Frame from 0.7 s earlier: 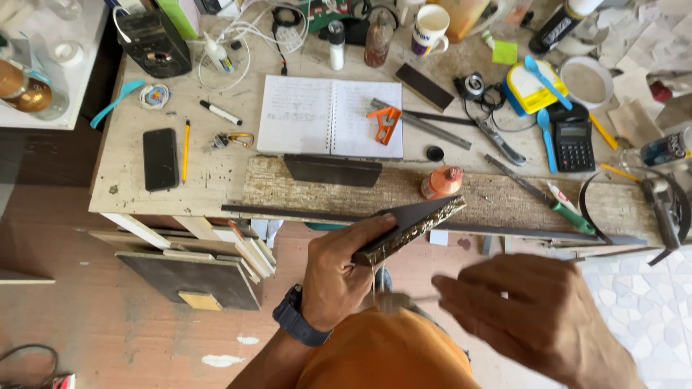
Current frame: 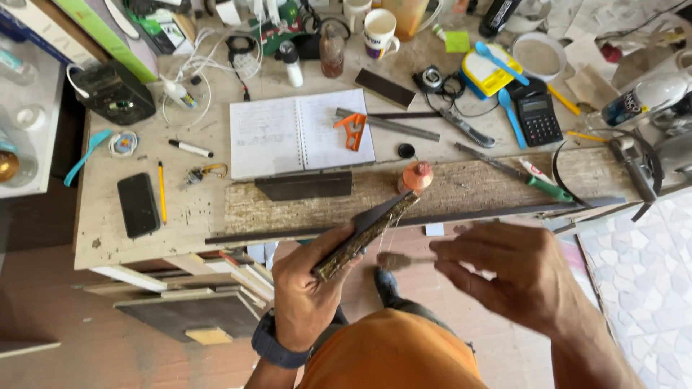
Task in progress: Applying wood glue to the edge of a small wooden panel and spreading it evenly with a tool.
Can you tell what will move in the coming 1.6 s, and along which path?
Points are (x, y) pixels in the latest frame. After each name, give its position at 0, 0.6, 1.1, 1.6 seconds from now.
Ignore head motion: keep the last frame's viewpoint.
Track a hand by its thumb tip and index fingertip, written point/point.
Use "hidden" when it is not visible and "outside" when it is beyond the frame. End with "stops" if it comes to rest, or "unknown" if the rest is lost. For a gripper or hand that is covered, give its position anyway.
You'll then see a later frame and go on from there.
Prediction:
small dark wooden panel: (367, 234) (377, 241) (302, 240) (164, 319)
small glue spreader brush: (409, 260) (499, 177) (509, 183) (468, 174)
left hand: (359, 257)/(346, 225) (371, 259)/(360, 226) (297, 257)/(288, 261) (169, 339)/(138, 346)
right hand: (444, 259)/(439, 241) (519, 197)/(518, 184) (524, 198)/(520, 190) (486, 183)/(482, 177)

